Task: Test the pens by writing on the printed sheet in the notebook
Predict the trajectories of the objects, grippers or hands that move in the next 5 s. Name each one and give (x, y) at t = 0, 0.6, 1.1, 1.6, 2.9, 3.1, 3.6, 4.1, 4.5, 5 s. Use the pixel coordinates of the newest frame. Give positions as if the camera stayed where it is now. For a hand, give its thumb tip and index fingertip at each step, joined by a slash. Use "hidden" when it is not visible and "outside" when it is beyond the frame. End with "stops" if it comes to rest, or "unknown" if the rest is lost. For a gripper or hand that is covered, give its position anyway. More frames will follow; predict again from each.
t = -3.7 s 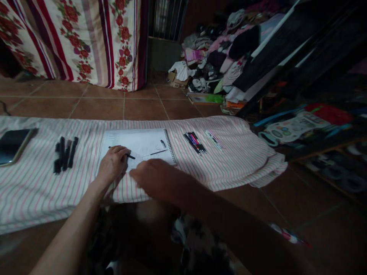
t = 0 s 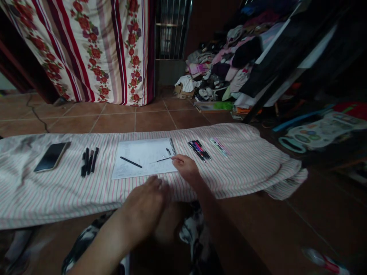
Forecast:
black pen barrel: (131, 162) (134, 161) (134, 161) (133, 160) (136, 159) (137, 159) (137, 159) (137, 159) (139, 159) (147, 160)
left hand: (158, 191)/(164, 183) (132, 163)/(138, 159) (135, 164)/(139, 162) (138, 162)/(140, 162) (145, 160)/(147, 159) (145, 161)/(147, 159) (145, 160)/(147, 159) (145, 161)/(147, 159) (148, 162)/(149, 159) (153, 163)/(154, 161)
right hand: (175, 161)/(171, 159) (167, 159)/(164, 158) (167, 159)/(165, 160) (167, 159)/(166, 160) (168, 157)/(166, 159) (168, 157)/(166, 159) (167, 157)/(166, 159) (167, 157)/(166, 159) (165, 157)/(164, 160) (157, 161)/(156, 156)

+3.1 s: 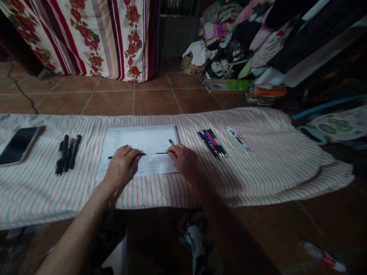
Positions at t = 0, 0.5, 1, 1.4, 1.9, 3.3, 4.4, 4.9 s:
black pen barrel: (127, 156) (127, 156) (127, 156) (130, 157) (141, 159) (129, 156) (143, 153) (145, 156)
left hand: (139, 157)/(142, 154) (139, 156)/(142, 154) (139, 157)/(142, 154) (143, 159)/(145, 154) (149, 161)/(152, 157) (136, 156)/(136, 153) (149, 154)/(150, 152) (151, 154)/(152, 153)
right hand: (170, 152)/(168, 154) (169, 152)/(168, 154) (169, 152)/(167, 154) (166, 153)/(164, 155) (156, 157)/(154, 150) (170, 146)/(168, 143) (165, 144)/(161, 143) (167, 147)/(163, 145)

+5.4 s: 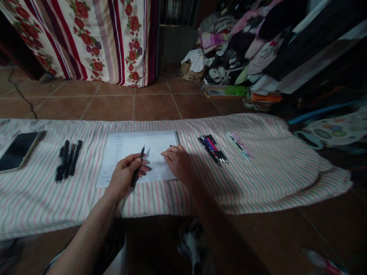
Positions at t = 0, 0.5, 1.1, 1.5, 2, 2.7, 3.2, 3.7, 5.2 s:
black pen barrel: (138, 166) (132, 165) (133, 165) (134, 165) (140, 164) (145, 163) stops
small silver pen tip: hidden hidden hidden (179, 142) (168, 145) (161, 149) (159, 151) (158, 152) (155, 155)
left hand: (145, 159)/(145, 158) (137, 159)/(139, 155) (140, 159)/(140, 156) (142, 159)/(141, 157) (147, 159)/(145, 157) (153, 163)/(152, 161) (155, 164)/(153, 162) (154, 163)/(153, 162) (151, 164)/(152, 162)
right hand: (165, 157)/(160, 157) (165, 157)/(164, 156) (164, 152)/(161, 153) (180, 143)/(178, 142) (170, 144)/(168, 145) (163, 147)/(160, 147) (160, 149)/(158, 149) (159, 150)/(158, 150) (158, 156)/(154, 154)

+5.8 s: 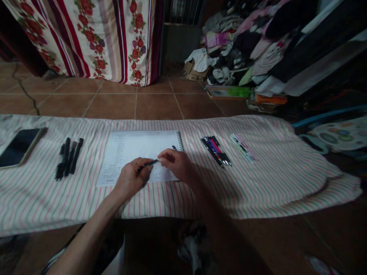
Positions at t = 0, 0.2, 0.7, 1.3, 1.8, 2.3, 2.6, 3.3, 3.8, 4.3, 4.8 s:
small silver pen tip: (158, 160) (158, 158) (158, 154) (158, 152) (158, 154) (158, 152) stops
left hand: (150, 167)/(154, 163) (152, 166)/(154, 163) (155, 165)/(155, 161) stops
right hand: (159, 160)/(158, 159) (159, 159)/(158, 158) (158, 155)/(157, 154) (159, 153)/(154, 150) (157, 154)/(158, 156) (159, 154)/(154, 150) (156, 154)/(157, 155) (156, 154)/(154, 153) stops

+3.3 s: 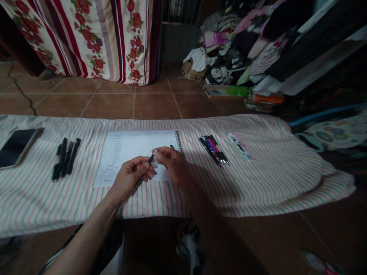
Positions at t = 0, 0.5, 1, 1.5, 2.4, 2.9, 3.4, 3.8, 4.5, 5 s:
black pen barrel: (146, 167) (146, 167) (145, 169) (146, 169) (153, 168) (150, 166) (158, 172) (181, 148) (169, 152) (168, 155)
small silver pen tip: (155, 151) (156, 152) (154, 151) (154, 151) (161, 148) (157, 143) (151, 150) (160, 148) (153, 158) (154, 157)
left hand: (153, 164)/(154, 162) (154, 164)/(155, 163) (153, 163)/(155, 164) (154, 162)/(156, 164) (155, 166)/(159, 170) (154, 165)/(153, 171) (160, 167)/(156, 175) (156, 178)/(161, 175) (154, 193)/(160, 181) (154, 192)/(160, 180)
right hand: (154, 153)/(152, 153) (154, 154)/(151, 153) (155, 152)/(149, 152) (155, 153)/(150, 152) (163, 145)/(160, 147) (161, 145)/(156, 149) (155, 161)/(148, 156) (164, 150)/(163, 149) (155, 156)/(154, 158) (156, 155)/(153, 156)

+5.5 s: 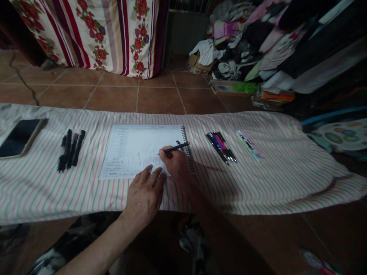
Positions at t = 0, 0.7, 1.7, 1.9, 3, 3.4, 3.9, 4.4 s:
black pen barrel: (175, 148) (177, 149) (153, 152) (156, 150) (153, 153) (155, 157) (158, 153) (160, 154)
small silver pen tip: (159, 154) (161, 147) (137, 152) (145, 143) (137, 150) (158, 137) (159, 134) (162, 135)
left hand: (160, 186)/(166, 176) (160, 186)/(166, 176) (159, 187)/(163, 179) (160, 188)/(164, 179) (158, 185)/(163, 180) (150, 158)/(150, 158) (165, 158)/(161, 158) (166, 161)/(163, 160)
right hand: (161, 151)/(159, 154) (165, 148)/(163, 147) (144, 151)/(140, 151) (148, 146)/(145, 145) (146, 154)/(139, 151) (160, 155)/(151, 145) (177, 145)/(178, 138) (180, 146)/(178, 141)

